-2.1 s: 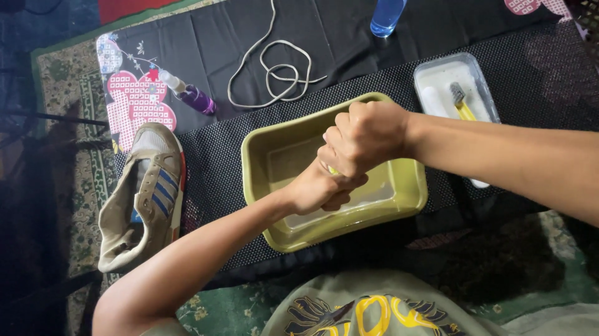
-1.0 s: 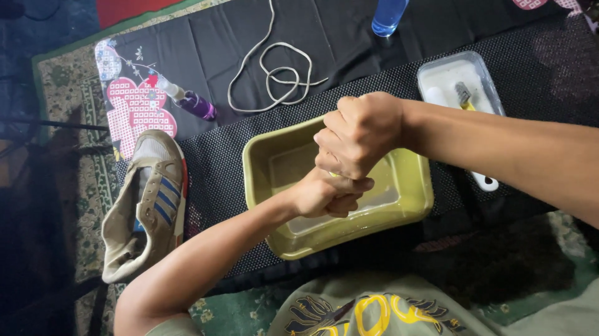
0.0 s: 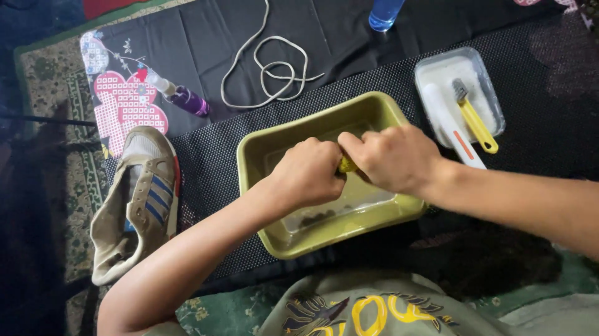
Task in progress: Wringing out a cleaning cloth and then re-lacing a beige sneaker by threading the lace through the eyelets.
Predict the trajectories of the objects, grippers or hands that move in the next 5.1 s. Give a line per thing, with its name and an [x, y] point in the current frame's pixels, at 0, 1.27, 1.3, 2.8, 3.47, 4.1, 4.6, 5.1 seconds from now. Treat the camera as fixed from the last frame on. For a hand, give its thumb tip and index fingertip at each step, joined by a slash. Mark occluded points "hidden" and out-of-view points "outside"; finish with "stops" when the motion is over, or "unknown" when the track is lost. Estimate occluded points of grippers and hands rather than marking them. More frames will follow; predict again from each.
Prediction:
yellow and grey cleaning cloth: [345, 164] [369, 253] [366, 246] [335, 184] [341, 171] [345, 173] [347, 177] [354, 171]
left hand: [336, 176]/[328, 174] [413, 228]/[367, 215] [411, 213]/[361, 211] [361, 189]/[344, 203] [372, 179]/[352, 185] [379, 185]/[357, 191] [384, 192]/[353, 199] [393, 185]/[362, 194]
right hand: [362, 146]/[347, 140] [381, 261]/[383, 260] [380, 263]/[383, 259] [334, 160]/[338, 159] [327, 141]/[342, 143] [331, 143]/[347, 147] [327, 144]/[347, 149] [335, 137]/[354, 144]

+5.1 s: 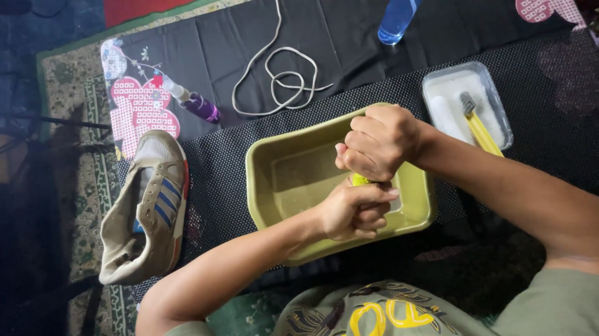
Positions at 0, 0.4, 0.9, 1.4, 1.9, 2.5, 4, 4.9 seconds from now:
yellow and grey cleaning cloth: [359, 179] [358, 171] [372, 170] [298, 189] [327, 182] [484, 138] [478, 111] [473, 142]
olive green plastic basin: [341, 183] [341, 183] [341, 183] [341, 183] [352, 148] [537, 56] [598, 22] [594, 29]
left hand: [398, 194]/[367, 202] [348, 192]/[343, 168] [343, 183]/[349, 152] [274, 152]/[279, 147] [313, 142]/[314, 133] [486, 89]/[484, 82] [477, 68]/[472, 72] [475, 101]/[470, 102]
right hand: [342, 146]/[360, 153] [373, 149]/[376, 147] [368, 189]/[397, 150] [334, 141]/[339, 111] [396, 113]/[412, 117] outside outside outside

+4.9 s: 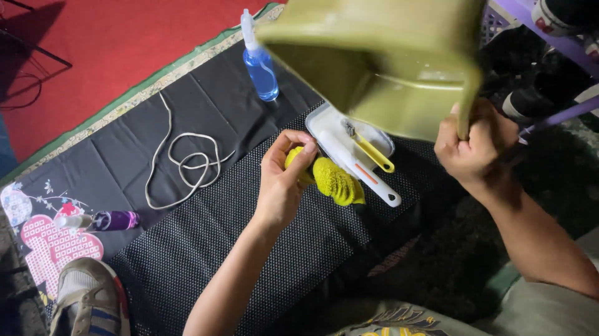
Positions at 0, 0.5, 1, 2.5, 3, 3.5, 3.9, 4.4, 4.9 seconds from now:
yellow and grey cleaning cloth: [328, 177] [298, 222] [217, 244] [248, 219] [258, 221] [287, 198] [365, 165] [393, 138] [448, 34]
olive green plastic basin: [379, 61] [352, 76] [235, 211] [242, 230] stops
left hand: [312, 146]/[311, 147] [268, 214]/[269, 198] [170, 276]/[164, 236] [216, 254]/[200, 229] [196, 248]/[189, 264] [228, 221]/[242, 194] [321, 168]/[318, 168] [437, 107]/[411, 108] [387, 11]/outside
right hand: [462, 107]/[471, 132] [435, 57]/[454, 67] [240, 165]/[246, 155] [242, 199]/[238, 227] [262, 205]/[250, 217] [307, 198]/[289, 180] [401, 131]/[369, 161] [429, 107]/[417, 111] [580, 4]/outside

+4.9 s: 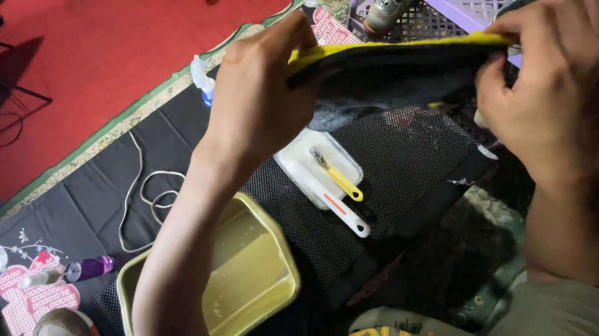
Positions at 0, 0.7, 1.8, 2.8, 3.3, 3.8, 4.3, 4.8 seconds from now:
yellow and grey cleaning cloth: [393, 75] [368, 71] [333, 79] [325, 84] [333, 79] stops
olive green plastic basin: [215, 275] [215, 275] [215, 275] [215, 275] [215, 275] [228, 266] [233, 268] [225, 267]
off-white shoelace: [150, 196] [150, 196] [150, 196] [150, 196] [150, 196] [150, 196] [157, 205] [91, 219]
left hand: [314, 73]/[299, 59] [262, 69]/[279, 46] [269, 48]/[261, 57] [276, 101]/[258, 75] [241, 203]/[229, 201] [129, 329]/[128, 323] [144, 319]/[143, 319] [132, 321]/[140, 324]
right hand: [510, 51]/[504, 31] [474, 29]/[468, 22] [378, 27]/[383, 36] [360, 111]/[361, 112] [314, 208]/[313, 199] [183, 227]/[199, 216] [171, 204]/[159, 182] [113, 197]/[112, 187]

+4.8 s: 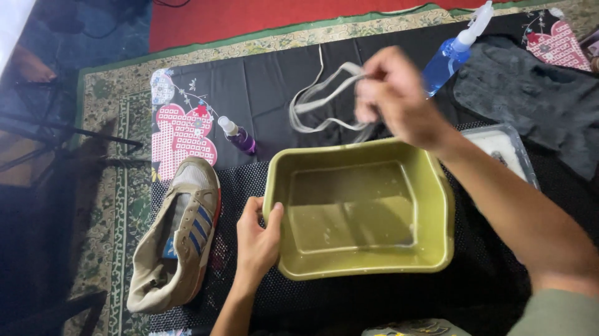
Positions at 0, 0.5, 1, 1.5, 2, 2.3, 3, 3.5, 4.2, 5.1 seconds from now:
olive green plastic basin: [358, 208] [351, 191] [345, 137] [336, 84] [335, 99] stops
off-white shoelace: [329, 98] [461, 216] [428, 178] [407, 134] [400, 157] [399, 154] [355, 210] [330, 230] [424, 223] [410, 206]
beige sneaker with blue stripes: [175, 235] [175, 235] [175, 235] [175, 235] [175, 235] [175, 235] [175, 235] [185, 224] [340, 230] [345, 228]
left hand: [277, 204]/[277, 211] [274, 193]/[272, 200] [274, 155]/[263, 148] [287, 112]/[263, 97] [303, 152]/[259, 122] [294, 222]/[283, 193] [152, 294]/[126, 275] [194, 271]/[187, 262] [359, 259]/[369, 272] [322, 173]/[325, 169]
right hand: [361, 89]/[369, 80] [471, 210]/[469, 199] [428, 155]/[427, 157] [410, 100]/[403, 103] [396, 162]/[402, 151] [405, 154]/[407, 154] [364, 212]/[366, 205] [332, 231]/[328, 227] [449, 219]/[446, 210] [413, 228]/[424, 226]

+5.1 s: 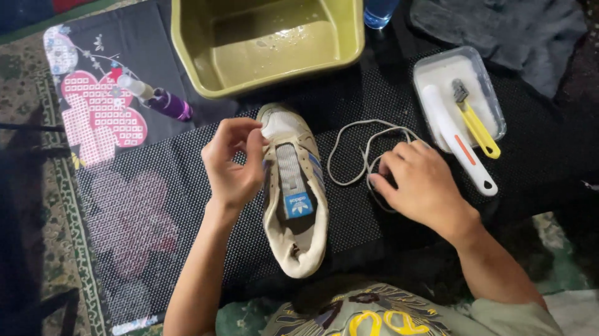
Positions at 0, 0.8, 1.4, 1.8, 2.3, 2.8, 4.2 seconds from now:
off-white shoelace: [370, 154] [356, 179] [349, 165] [348, 162] [354, 164] [357, 164] [376, 139]
beige sneaker with blue stripes: [293, 189] [288, 191] [282, 190] stops
left hand: [258, 129]/[261, 124] [289, 172]/[258, 151] [277, 168]/[255, 153] [277, 167]/[255, 154] [266, 168]/[253, 150] [256, 165]/[250, 148] [257, 164]/[258, 137]
right hand: [376, 177]/[387, 173] [302, 129]/[297, 132] [263, 132]/[255, 136] [259, 134]/[254, 138] [256, 142]/[260, 140] [255, 141]/[262, 140] [284, 160]/[279, 142]

